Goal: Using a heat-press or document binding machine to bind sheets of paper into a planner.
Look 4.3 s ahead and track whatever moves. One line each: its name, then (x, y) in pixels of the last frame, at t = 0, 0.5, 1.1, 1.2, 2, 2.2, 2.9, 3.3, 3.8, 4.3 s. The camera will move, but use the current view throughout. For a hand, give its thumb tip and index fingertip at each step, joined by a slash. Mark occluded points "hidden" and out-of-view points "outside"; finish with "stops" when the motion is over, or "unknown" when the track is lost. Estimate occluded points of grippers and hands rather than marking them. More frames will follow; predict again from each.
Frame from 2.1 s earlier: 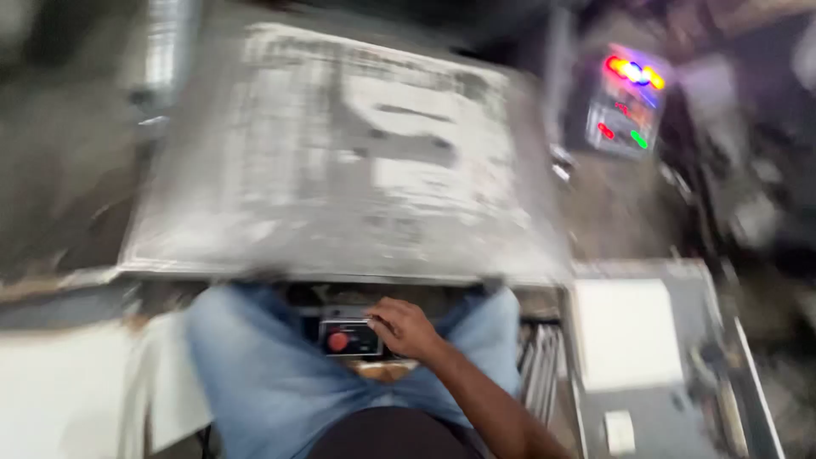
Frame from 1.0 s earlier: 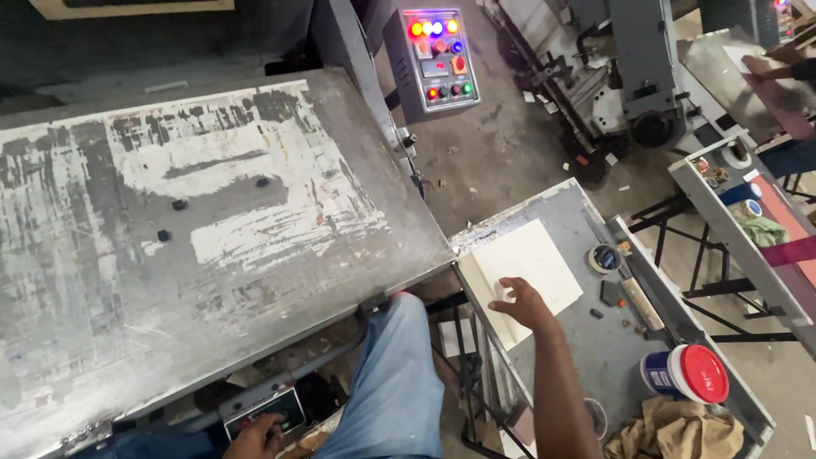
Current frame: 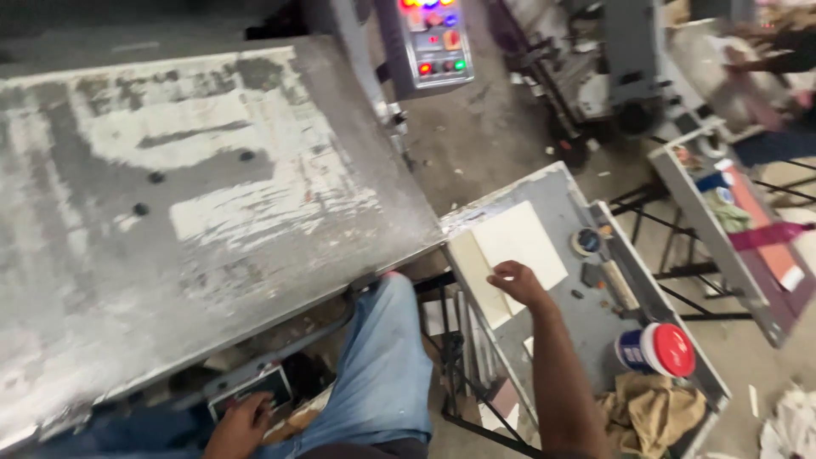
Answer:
white planner sheet: (520, 255) (452, 205) (207, 324) (213, 316) (204, 274) (218, 267) (234, 270) (205, 292) (231, 260) (232, 230)
left hand: (268, 414)/(270, 394) (264, 370)/(273, 360) (230, 367)/(249, 359) (231, 364)/(249, 355) (135, 298)/(74, 271) (145, 296)/(137, 293) (155, 320)/(151, 310) (151, 325)/(147, 315) (130, 249)/(122, 224) (209, 294)/(215, 297)
right hand: (489, 279)/(496, 270) (463, 232)/(461, 231) (293, 368)/(287, 343) (308, 348)/(310, 331) (299, 262)/(292, 243) (298, 257)/(292, 232) (311, 257)/(307, 232) (291, 251)/(281, 225) (326, 249)/(320, 241) (314, 245)/(311, 241)

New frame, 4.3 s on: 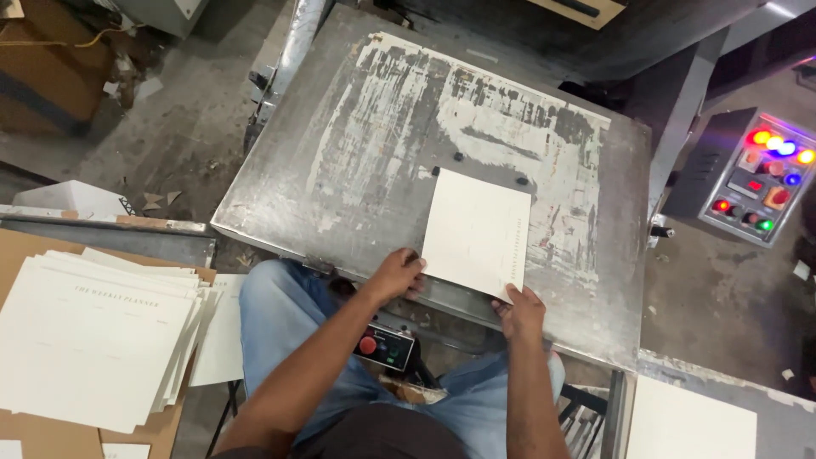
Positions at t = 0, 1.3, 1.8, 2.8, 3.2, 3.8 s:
white planner sheet: (477, 233) (471, 225) (469, 225) (467, 215) (471, 219) hidden
left hand: (424, 262)/(422, 265) (418, 266)/(413, 238) (417, 266)/(411, 238) (387, 373)/(385, 364) (387, 381)/(388, 373) (398, 374)/(403, 368)
right hand: (510, 285)/(508, 280) (510, 253)/(516, 250) (510, 252)/(516, 251) (504, 246)/(509, 228) (491, 234)/(520, 217) (520, 194)/(534, 176)

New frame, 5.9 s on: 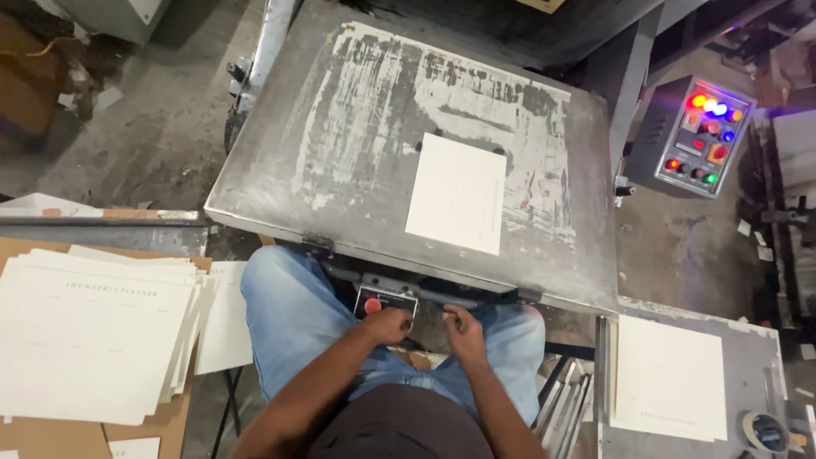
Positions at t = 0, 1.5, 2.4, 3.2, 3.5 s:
white planner sheet: (458, 194) (456, 197) (460, 199) (431, 256) (366, 236)
left hand: (407, 332)/(411, 324) (409, 233)/(402, 221) (408, 233)/(404, 228) (395, 278)/(401, 275) (327, 269)/(329, 259)
right hand: (445, 316)/(446, 308) (496, 233)/(496, 243) (494, 237)/(492, 240) (478, 299)/(476, 297) (476, 288)/(473, 289)

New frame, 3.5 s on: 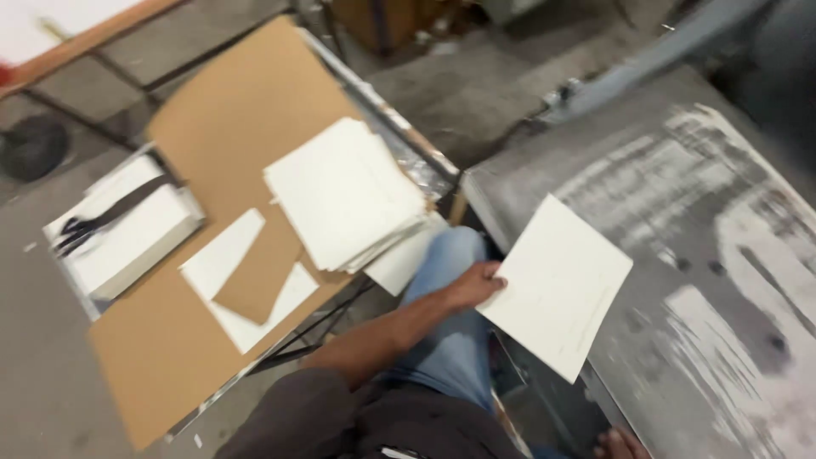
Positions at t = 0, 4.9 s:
right hand: (608, 423)/(602, 420) (668, 420)/(672, 408)

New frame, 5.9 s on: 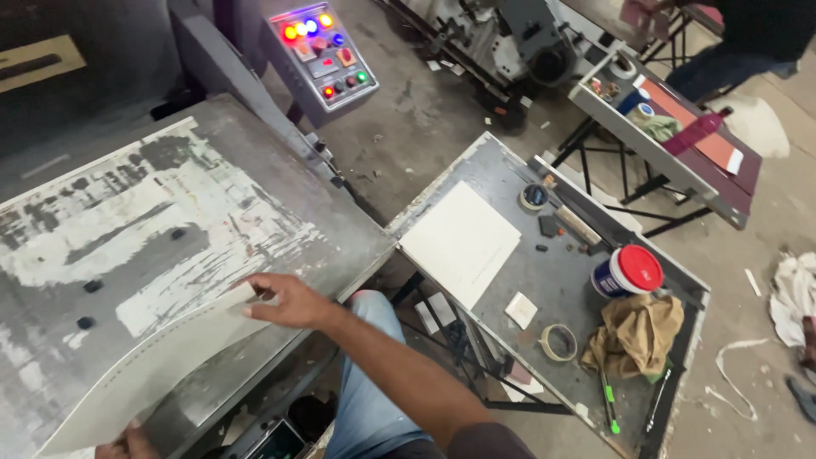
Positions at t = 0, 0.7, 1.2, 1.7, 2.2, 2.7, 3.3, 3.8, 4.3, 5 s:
white planner sheet: (159, 363) (174, 331) (191, 309) (162, 307) (165, 311) (160, 313) (181, 302) (162, 304) (159, 307) hidden
left hand: (133, 439)/(128, 424) (85, 391)/(73, 368) (184, 374)/(168, 376) (167, 376)/(153, 369) (172, 380)/(153, 371) (171, 393)/(146, 382) (256, 432)/(257, 428) outside (289, 458)/(287, 439) (281, 451)/(277, 433)
right hand: (249, 311)/(248, 279) (267, 285)/(260, 275) (280, 299)/(278, 296) (255, 294)/(255, 294) (240, 286)/(244, 275) (231, 284)/(237, 273) (237, 286)/(247, 262) (215, 296)/(214, 263) (192, 288)/(207, 254) (412, 272)/(426, 234)

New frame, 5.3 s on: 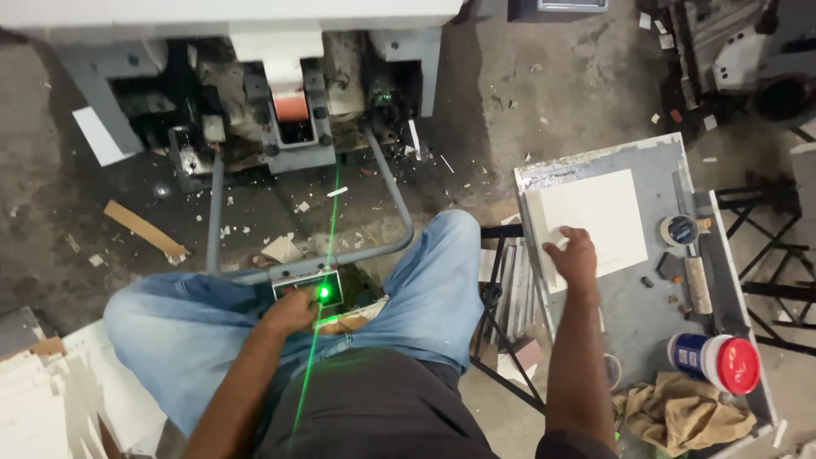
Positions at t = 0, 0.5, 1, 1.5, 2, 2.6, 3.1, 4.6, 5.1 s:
white planner sheet: hidden hidden hidden (309, 134) (309, 134) (328, 145) (307, 181) outside (17, 452)
left hand: (319, 308)/(317, 298) (316, 304)/(316, 288) (313, 299)/(311, 284) (313, 301)/(314, 288) (326, 287)/(330, 280) (330, 285)/(336, 280) (288, 257)/(302, 250) outside unknown
right hand: (548, 244)/(565, 228) (565, 244)/(570, 234) (558, 240)/(567, 230) (551, 239)/(563, 235) (446, 181)/(448, 168) (318, 79)/(311, 65) (323, 115)/(314, 103) unknown

